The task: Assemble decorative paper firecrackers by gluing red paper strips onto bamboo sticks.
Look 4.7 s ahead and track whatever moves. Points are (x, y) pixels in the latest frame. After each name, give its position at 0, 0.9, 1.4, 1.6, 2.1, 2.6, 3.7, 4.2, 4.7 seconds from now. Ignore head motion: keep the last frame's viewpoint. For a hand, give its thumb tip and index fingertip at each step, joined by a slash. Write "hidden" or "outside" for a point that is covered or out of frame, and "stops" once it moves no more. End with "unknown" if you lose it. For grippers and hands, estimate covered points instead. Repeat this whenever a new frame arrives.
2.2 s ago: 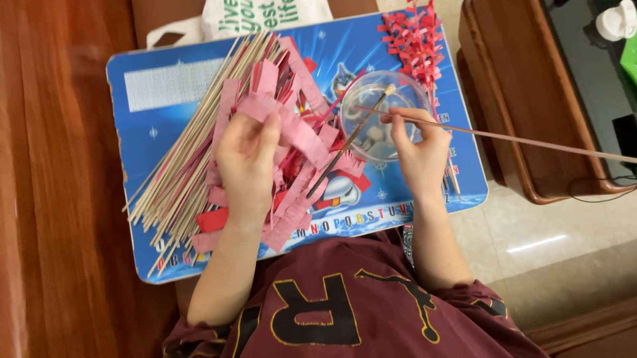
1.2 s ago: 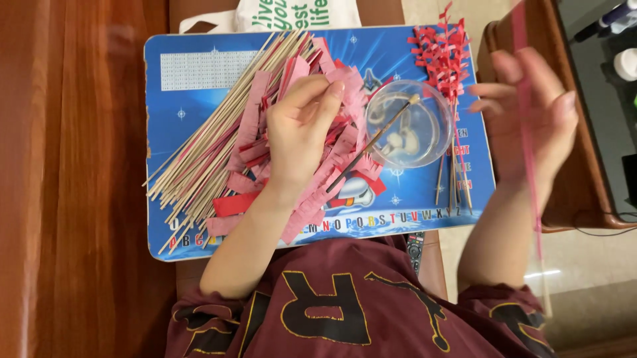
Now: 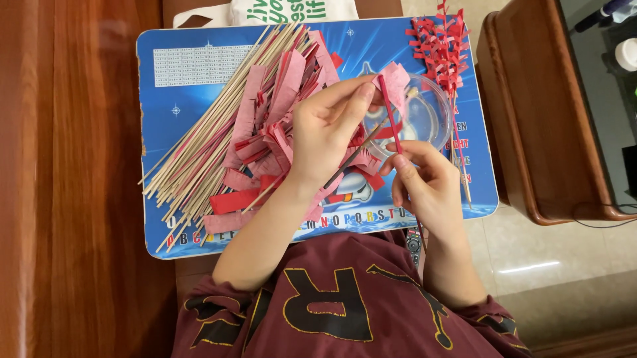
red-tinted bamboo stick: (401, 159) (398, 162) (399, 162) (399, 162) (399, 164) (393, 165) (389, 170) (377, 158) (374, 159)
fringed red and pink paper strip: (396, 89) (392, 97) (391, 101) (387, 107) (384, 111) (381, 117) (393, 120) (384, 115) (375, 112)
left hand: (365, 93)/(377, 79) (366, 100)/(372, 84) (368, 101)/(374, 87) (367, 103)/(373, 88) (364, 105)/(373, 93) (363, 101)/(376, 97) (362, 103)/(383, 94) (338, 86)/(352, 77) (343, 92)/(363, 89)
right hand: (399, 158)/(393, 148) (395, 164)/(389, 154) (395, 164)/(389, 154) (396, 164)/(390, 154) (396, 165)/(385, 152) (397, 168)/(397, 165) (393, 166)/(378, 164) (379, 167)/(382, 163) (383, 168)/(379, 170)

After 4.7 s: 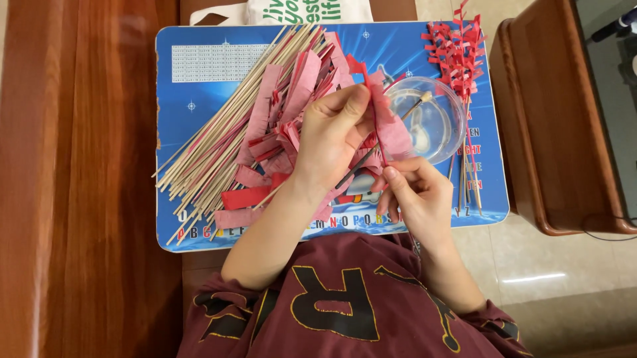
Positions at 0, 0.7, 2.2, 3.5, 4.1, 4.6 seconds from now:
red-tinted bamboo stick: (383, 161) (385, 160) (380, 152) (370, 138) (383, 136) (381, 129)
fringed red and pink paper strip: (386, 114) (387, 118) (380, 103) (371, 102) (384, 97) (379, 95)
left hand: (356, 94)/(375, 91) (361, 102)/(378, 103) (359, 103)/(378, 99) (354, 102)/(370, 95) (371, 111)/(388, 108) (371, 110)/(382, 106)

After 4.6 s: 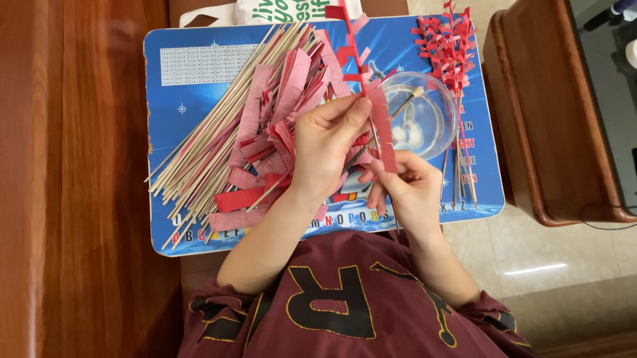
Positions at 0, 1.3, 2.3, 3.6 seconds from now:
red-tinted bamboo stick: (372, 124) (382, 122) (369, 118) (361, 108)
fringed red and pink paper strip: (369, 89) (379, 85) (354, 70) (344, 64)
left hand: (361, 105)/(373, 100) (377, 127)/(395, 118) (362, 109)/(374, 105) (358, 110)/(363, 106)
right hand: (377, 163)/(372, 161) (398, 161)/(376, 173) (383, 156)/(374, 148) (434, 123)/(424, 119)

